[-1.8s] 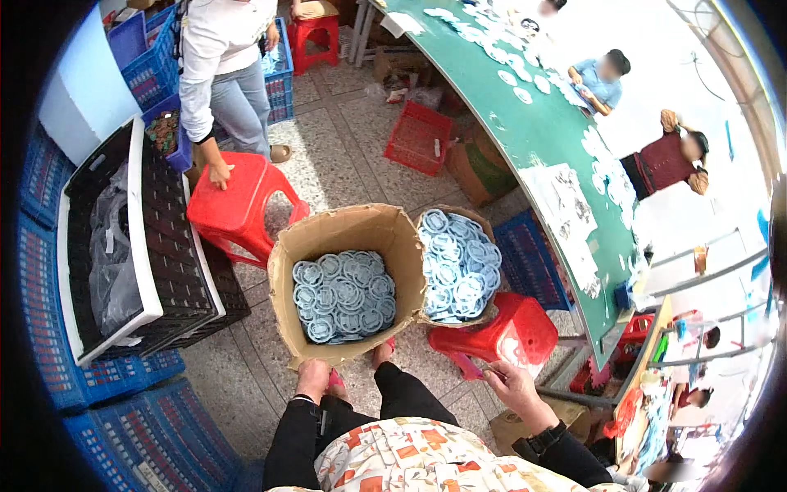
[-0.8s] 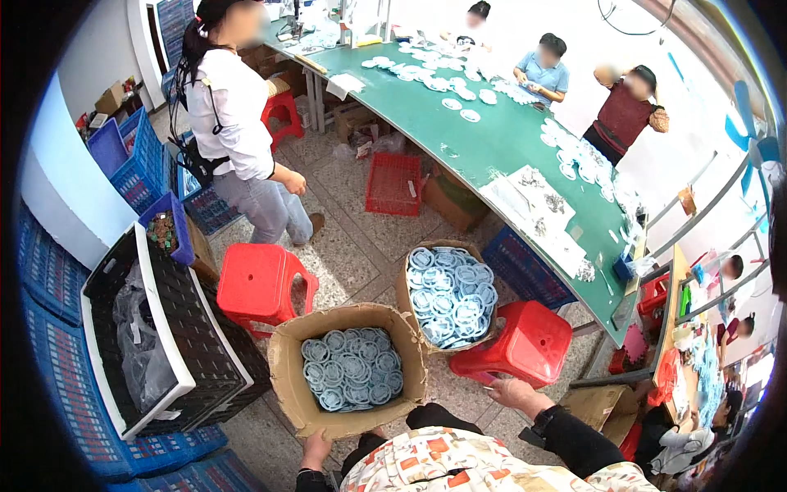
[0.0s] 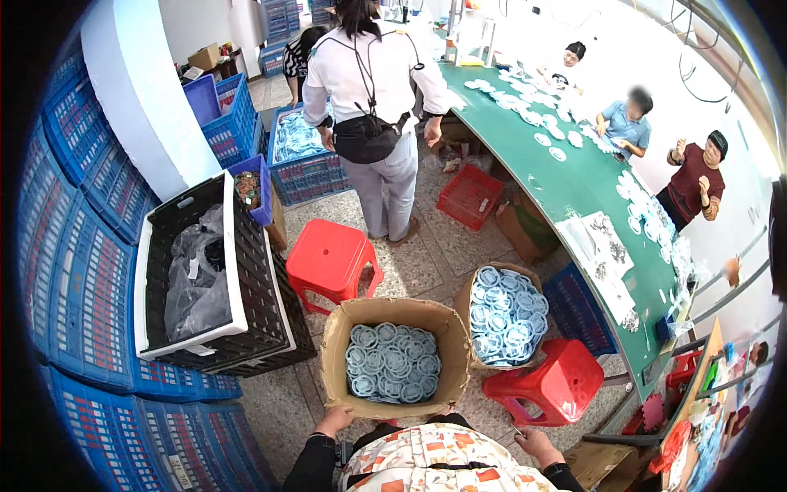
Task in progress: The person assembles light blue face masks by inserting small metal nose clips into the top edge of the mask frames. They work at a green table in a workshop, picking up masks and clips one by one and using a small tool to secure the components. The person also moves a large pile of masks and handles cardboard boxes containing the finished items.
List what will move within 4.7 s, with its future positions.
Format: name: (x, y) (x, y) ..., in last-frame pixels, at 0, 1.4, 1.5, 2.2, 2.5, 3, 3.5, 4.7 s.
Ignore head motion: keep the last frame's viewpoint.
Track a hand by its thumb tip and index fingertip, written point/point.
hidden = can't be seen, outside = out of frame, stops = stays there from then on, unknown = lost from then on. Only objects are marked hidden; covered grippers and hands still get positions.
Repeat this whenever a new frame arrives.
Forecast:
small thin metal tool: (518, 432) hidden hidden (512, 443) (522, 424) (636, 325) (625, 310) (520, 476)
left hand: (354, 414)/(352, 409) (365, 402)/(361, 401) (366, 402)/(362, 401) (371, 410)/(367, 408) (369, 416)/(363, 413) (367, 410)/(364, 415) (365, 431)/(358, 431) (423, 400)/(418, 400)
right hand: (515, 438)/(517, 432) (490, 438)/(489, 437) (490, 438)/(490, 437) (506, 448)/(506, 449) (522, 426)/(518, 430) (638, 320)/(635, 313) (622, 309)/(620, 299) (519, 479)/(509, 486)

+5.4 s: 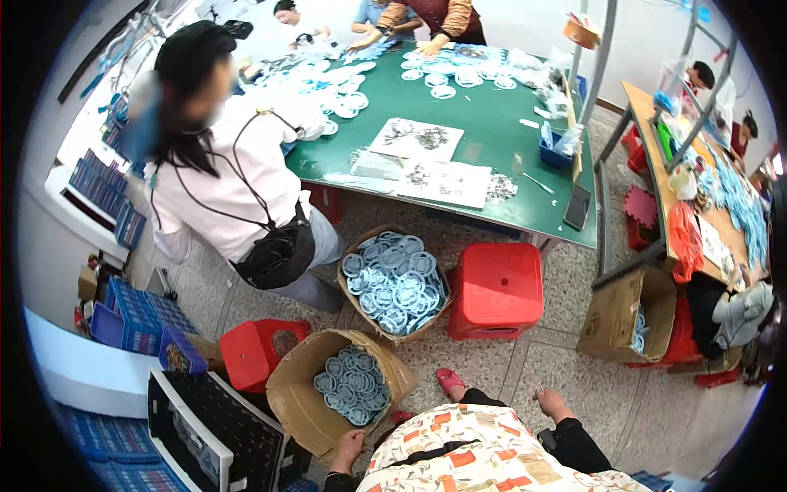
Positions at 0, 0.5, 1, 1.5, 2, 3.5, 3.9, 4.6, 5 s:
small thin metal tool: (537, 392) (536, 374) (493, 340) (434, 353) (387, 393) hidden hidden hidden hidden
left hand: (363, 433)/(366, 433) (365, 443)/(371, 448) (316, 359)/(321, 354) (388, 349)/(388, 348) (413, 369)/(408, 367) (370, 442)/(372, 444) (372, 441)/(374, 445) (375, 458)/(372, 457) (372, 458)/(370, 453)
right hand: (536, 395)/(536, 398) (537, 375)/(537, 380) (492, 346)/(494, 350) (433, 354)/(434, 355) (393, 400)/(385, 393) (515, 369)/(520, 368) (507, 359)/(514, 358) (506, 363)/(511, 365) (506, 363)/(511, 366)

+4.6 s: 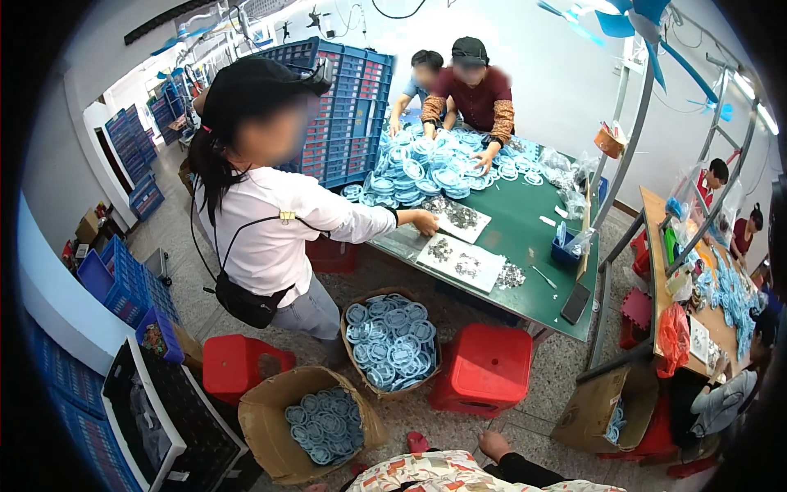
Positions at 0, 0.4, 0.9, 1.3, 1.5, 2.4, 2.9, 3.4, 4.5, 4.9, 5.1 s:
light blue round plastic frame: hidden hidden hidden hidden hidden hidden (455, 199) (459, 183) (477, 179) stops
left hand: outside/(327, 491) outside/(325, 488) (324, 477)/(321, 471) (334, 441)/(334, 438) (354, 402)/(353, 404) (412, 238)/(412, 222) (412, 224)/(411, 200) (417, 214)/(415, 207) (412, 191)/(408, 189) (409, 198)/(404, 185) (406, 200)/(401, 183)
right hand: (481, 435)/(485, 438) (481, 434)/(485, 438) (473, 413)/(475, 419) (483, 332)/(488, 322) (479, 281)/(478, 264) (462, 231)/(459, 223) (462, 206)/(462, 202) (465, 190)/(471, 193) (483, 185)/(491, 189) stops

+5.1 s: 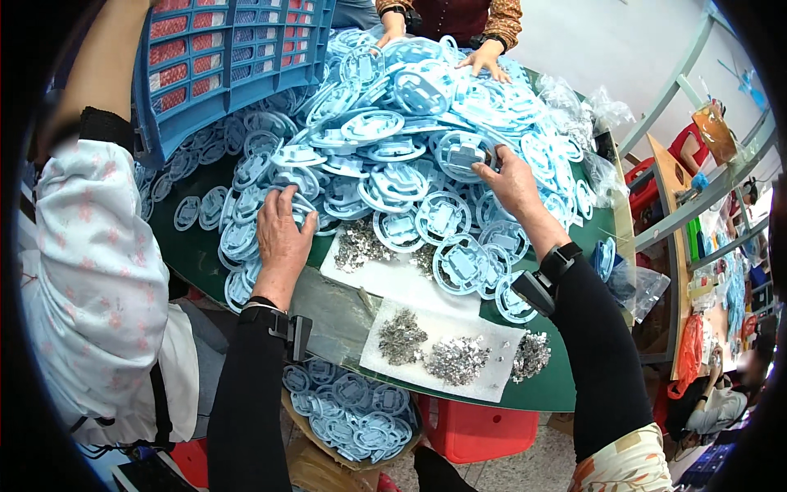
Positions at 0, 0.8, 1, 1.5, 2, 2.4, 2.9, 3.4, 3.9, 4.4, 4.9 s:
small thin metal tool: hidden hidden hidden hidden hidden hidden hidden hidden hidden (373, 422) (306, 332)
light blue round plastic frame: (465, 155) (476, 193) (480, 197) (485, 202) hidden hidden hidden hidden hidden hidden hidden
light blue round plastic frame: hidden hidden hidden hidden hidden hidden hidden hidden (285, 340) (258, 336) (257, 331)
left hand: (313, 216)/(295, 186) (313, 239)/(299, 201) (319, 249)/(303, 206) (310, 256)/(304, 201) (309, 267)/(306, 206) (310, 281)/(307, 223) (317, 291)/(312, 243) (313, 343)/(287, 311) (302, 295)/(232, 270) (308, 271)/(255, 248) (307, 272)/(256, 246)
right hand: (474, 168)/(494, 164) (492, 211)/(503, 191) (496, 217)/(506, 200) (511, 224)/(520, 203) (405, 251)/(390, 228) (416, 237)/(409, 207) (420, 276)/(411, 246) (438, 444)/(439, 433) (433, 464)/(435, 458) (374, 429)/(373, 421) (283, 346)/(276, 340)

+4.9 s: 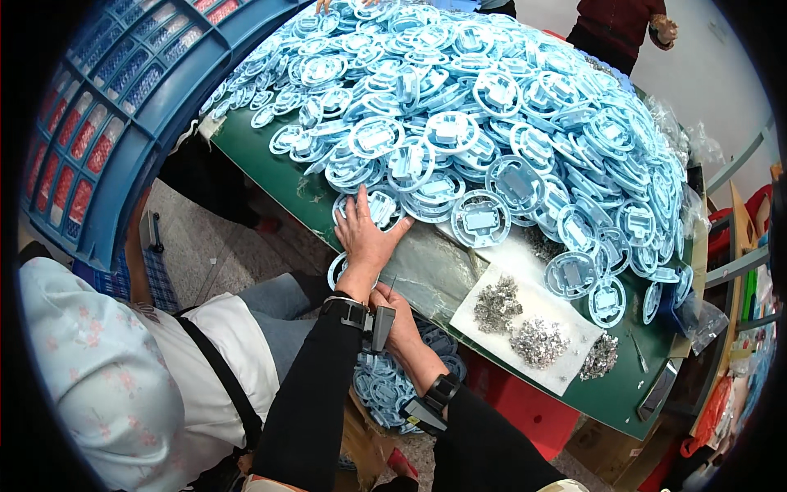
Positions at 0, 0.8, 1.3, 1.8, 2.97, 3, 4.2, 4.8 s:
large open cardboard box partly filled with blue frames: (344, 453) (344, 453) (344, 453) (344, 453) (344, 453) (344, 453) outside (259, 485)
small thin metal tool: (392, 284) (438, 305) hidden hidden hidden hidden (397, 482) (371, 464)
light blue round plastic frame: (342, 272) (400, 294) (503, 182) (503, 182) hidden hidden hidden hidden
left hand: (408, 225)/(360, 189) (397, 222)/(364, 173) (390, 234)/(354, 184) (373, 340)/(343, 316) outside outside outside (276, 486)/(263, 483)
right hand: (365, 293)/(357, 286) (419, 309)/(417, 314) (511, 176)/(503, 191) (451, 439)/(455, 435) outside outside (392, 486)/(403, 477) (365, 468)/(381, 464)

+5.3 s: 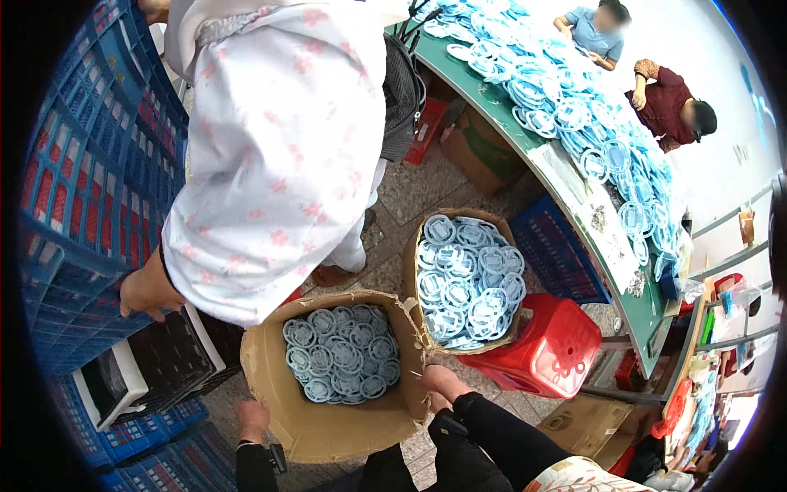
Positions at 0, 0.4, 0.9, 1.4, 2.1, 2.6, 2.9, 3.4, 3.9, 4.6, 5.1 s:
large open cardboard box partly filled with blue frames: (336, 371) (335, 384) (344, 410) (329, 389) (341, 264) (352, 185) (341, 143) (313, 102) (305, 108) (298, 111) (298, 111)
small thin metal tool: hidden hidden hidden hidden (447, 243) (457, 186) (431, 135) hidden hidden (392, 156) (422, 258)
left hand: (264, 402)/(255, 409) (263, 428)/(255, 437) (270, 455)/(268, 461) (247, 438)/(246, 444) (236, 302)/(227, 318) (246, 185)/(235, 205) (245, 142)/(234, 159) (244, 115)/(237, 130) (255, 123)/(250, 136) (234, 147)/(237, 165) (271, 230)/(269, 235)
right hand: (418, 382)/(427, 379) (428, 380)/(432, 376) (445, 398)/(448, 392) (447, 359)/(449, 351) (454, 250)/(462, 249) (461, 193)/(468, 196) (433, 137)/(445, 144) (384, 70)/(386, 73) (355, 72)/(361, 74) (390, 153)/(396, 160) (416, 256)/(423, 271)

